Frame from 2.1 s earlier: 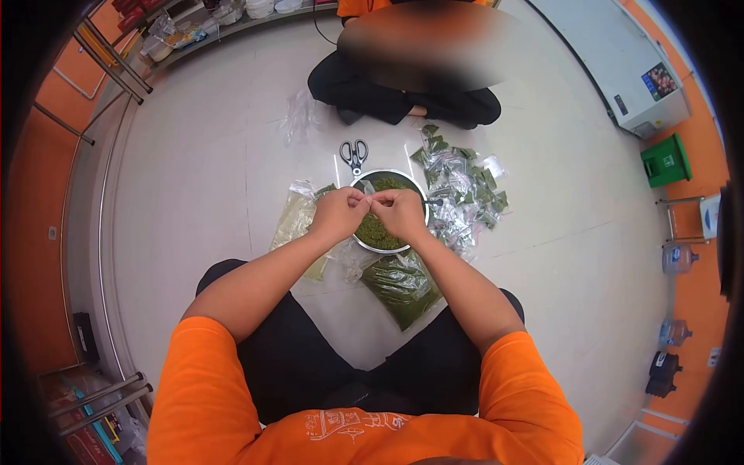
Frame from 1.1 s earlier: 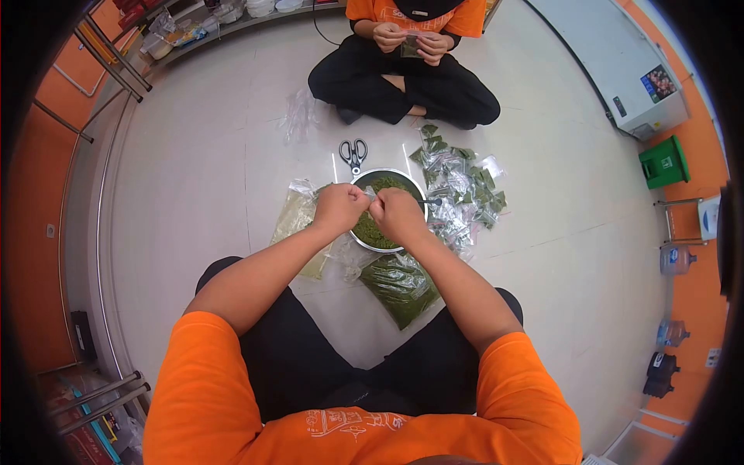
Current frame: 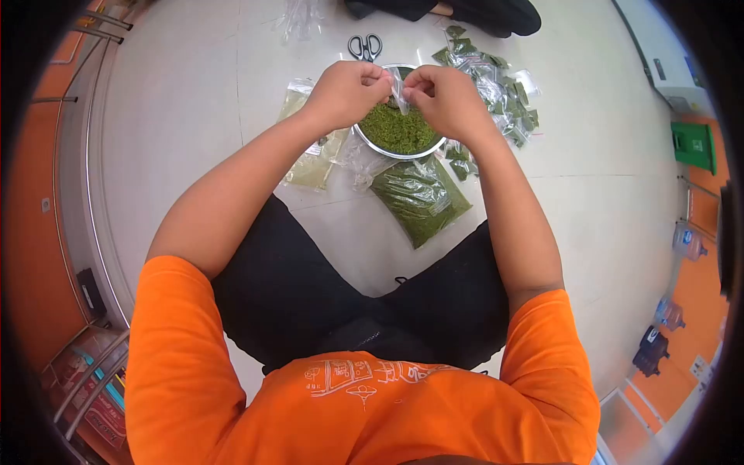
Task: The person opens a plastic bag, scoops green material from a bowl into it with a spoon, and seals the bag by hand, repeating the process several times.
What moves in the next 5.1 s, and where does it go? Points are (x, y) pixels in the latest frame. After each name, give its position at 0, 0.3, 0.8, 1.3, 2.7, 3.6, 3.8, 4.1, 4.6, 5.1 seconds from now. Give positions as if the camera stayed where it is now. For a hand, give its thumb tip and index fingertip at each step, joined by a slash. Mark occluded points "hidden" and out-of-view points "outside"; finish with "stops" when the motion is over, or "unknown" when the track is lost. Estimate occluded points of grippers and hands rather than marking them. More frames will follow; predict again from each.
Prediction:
black long-handled spoon: hidden hidden hidden hidden (425, 103) (399, 105) (407, 103) (423, 96) (446, 70) (430, 68)
small clear zip bag: (398, 91) (394, 84) (391, 71) (386, 80) (350, 57) (348, 59) (353, 67) (363, 78) (385, 76) (390, 67)
left hand: (388, 84)/(385, 84) (388, 80)/(377, 83) (386, 87)/(376, 70) (377, 86)/(367, 67) (360, 70)/(342, 54) (352, 74)/(336, 58) (357, 80)/(343, 62) (362, 93)/(353, 76) (394, 89)/(379, 70) (409, 78)/(393, 62)
right hand: (404, 93)/(412, 88) (405, 80)/(410, 74) (405, 80)/(407, 67) (400, 82)/(402, 70) (455, 104)/(470, 102) (406, 94)/(405, 103) (430, 87)/(420, 96) (461, 90)/(447, 94) (492, 70)/(474, 71) (454, 76)/(447, 68)

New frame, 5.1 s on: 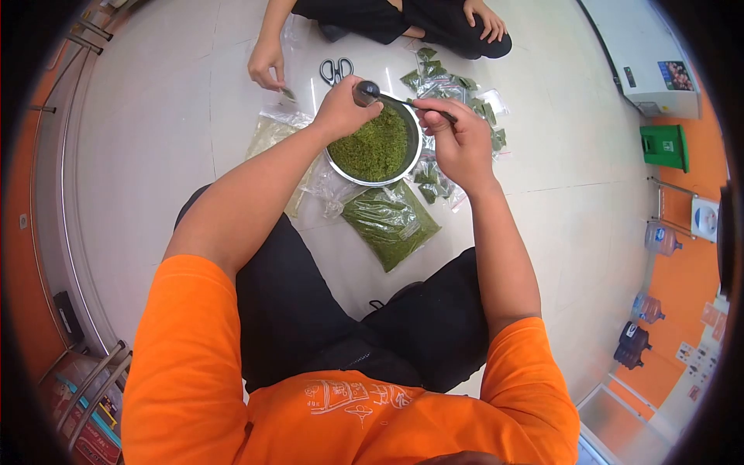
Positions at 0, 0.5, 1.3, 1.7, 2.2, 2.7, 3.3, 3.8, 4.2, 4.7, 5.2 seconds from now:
black long-handled spoon: (402, 102) (385, 120) (410, 120) (420, 100) (413, 103) (426, 110) (393, 135) stops
small clear zip bag: (362, 96) (341, 91) (339, 103) (358, 105) (358, 103) (346, 101) (297, 115) hidden hidden hidden hidden
stack of empty zip bags: (493, 101) (493, 101) (493, 101) (493, 101) (493, 101) (493, 101) (493, 101) (493, 101) (489, 98) (515, 109) (518, 115)
left hand: (380, 108)/(365, 91) (359, 102)/(342, 88) (348, 118)/(337, 101) (369, 121)/(356, 101) (368, 120)/(355, 99) (357, 111)/(345, 93) (312, 133)/(286, 106) (292, 191)/(282, 159) (276, 229)/(264, 194) (302, 192)/(297, 160) (395, 140)/(380, 135)
right hand: (426, 111)/(420, 103) (395, 131)/(393, 126) (447, 116)/(433, 118) (461, 103)/(446, 101) (454, 105)/(436, 104) (461, 118)/(448, 116) (469, 143)/(468, 141) (497, 126)/(498, 126) (487, 102)/(511, 101) (528, 112)/(526, 113) (538, 125)/(530, 121)

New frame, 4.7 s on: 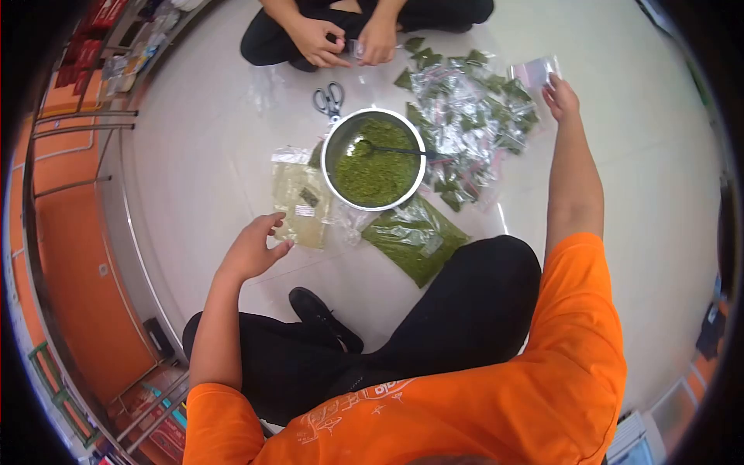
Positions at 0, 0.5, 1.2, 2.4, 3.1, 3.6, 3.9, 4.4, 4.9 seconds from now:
stack of empty zip bags: (534, 74) (511, 91) (354, 162) (300, 194) (310, 199) (309, 207) (320, 205) (295, 234) (295, 234)
small clear zip bag: hidden hidden hidden hidden hidden hidden hidden (291, 221) (312, 226)
left hand: (290, 244)/(283, 215) (347, 183)/(351, 170) (321, 172)/(334, 154) (270, 199)/(276, 184) (284, 214)/(290, 207) (292, 211)/(287, 207) (298, 212)/(297, 210) (284, 218)/(283, 224) (309, 194)/(310, 194)
right hand: (550, 75)/(549, 76) (542, 97)/(530, 94) (407, 152)/(409, 137) (317, 188)/(326, 180) (315, 190)/(323, 183) (336, 210)/(346, 195) (376, 182)/(389, 167) (301, 234)/(304, 215) (306, 214)/(314, 202)

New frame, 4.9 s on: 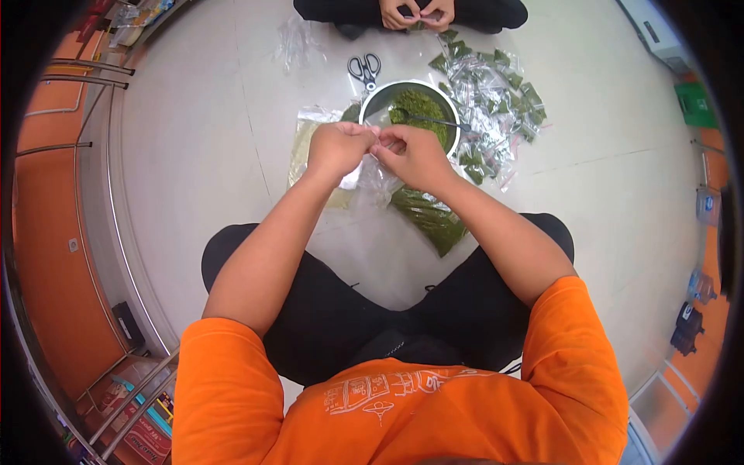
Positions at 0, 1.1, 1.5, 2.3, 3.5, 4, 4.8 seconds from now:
black long-handled spoon: (432, 120) (432, 120) (432, 120) (432, 120) (406, 110) (393, 128) (438, 102)
small clear zip bag: (373, 166) (373, 135) (373, 122) (378, 130) (355, 122) (360, 123) (371, 119)
left hand: (376, 133)/(370, 137) (384, 142)/(373, 151) (378, 134)/(367, 144) (376, 141)/(361, 145) (356, 134)/(348, 112) (362, 135)/(355, 111) (373, 132)/(367, 115)
right hand: (376, 150)/(381, 141) (385, 137)/(394, 134) (390, 138)/(385, 121) (388, 143)/(392, 136) (429, 103)/(430, 103) (406, 129)/(403, 125) (474, 98)/(464, 98)

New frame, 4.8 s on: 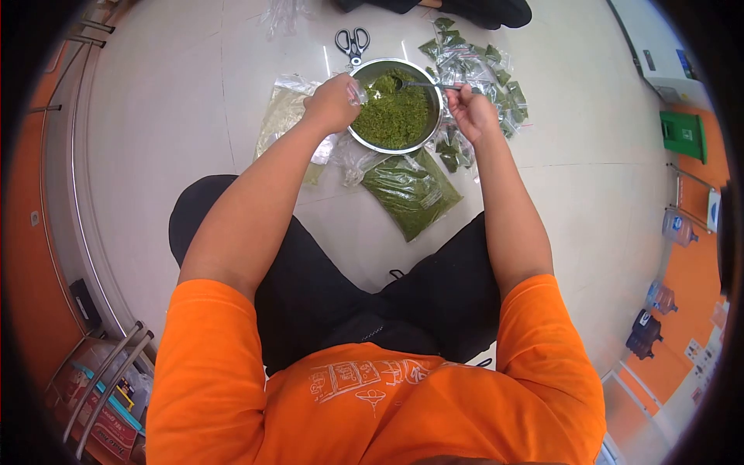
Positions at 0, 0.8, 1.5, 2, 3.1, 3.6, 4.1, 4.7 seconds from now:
black long-handled spoon: (428, 85) (443, 75) (435, 55) (431, 77) (460, 80) stops
small clear zip bag: (356, 93) (385, 77) (339, 63) hidden hidden hidden hidden hidden
small clear zip bag: hidden hidden hidden hidden (333, 115) (358, 112) (369, 99) (377, 97)
left hand: (355, 107)/(352, 89) (397, 87)/(381, 69) (350, 71)/(336, 55) (300, 135)/(288, 129) (329, 104)/(320, 117) (357, 102)/(350, 105) (365, 98)/(362, 97) (370, 96)/(365, 92)
right hand: (464, 87)/(454, 85) (466, 79)/(456, 75) (477, 63)/(465, 58) (459, 75)/(450, 74) (335, 126)/(341, 119) (360, 106)/(362, 112) (370, 100)/(375, 100) (373, 104)/(379, 92)

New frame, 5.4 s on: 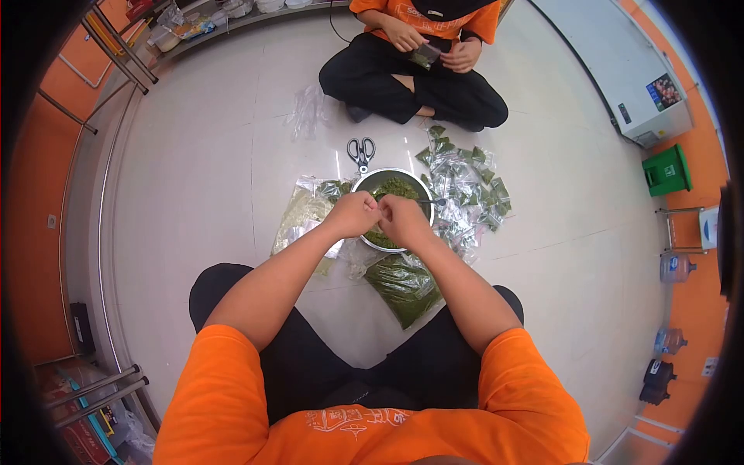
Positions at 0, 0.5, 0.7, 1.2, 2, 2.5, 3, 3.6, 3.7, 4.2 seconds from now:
black long-handled spoon: (427, 201) (427, 201) (427, 201) (407, 202) (390, 203) (372, 208) (381, 218) (419, 190) (421, 186) (419, 192)
small clear zip bag: (379, 209) (376, 206) (377, 209) (385, 209) (346, 183) (347, 182) (352, 190) (366, 196) (374, 194) (384, 187)
left hand: (378, 217)/(371, 211) (374, 210)/(365, 200) (376, 214)/(370, 200) (389, 237)/(390, 195) (360, 196)/(338, 180) (359, 194)/(339, 182) (361, 201)/(344, 187) (371, 210)/(359, 192) (379, 209)/(368, 191) (397, 201)/(382, 192)
right hand: (383, 217)/(384, 211) (383, 209)/(383, 205) (383, 215)/(382, 210) (386, 209)/(394, 205) (423, 192)/(428, 188) (399, 202)/(397, 197) (409, 197)/(404, 202) (456, 182)/(447, 184) (463, 177)/(454, 179) (453, 178)/(446, 177)

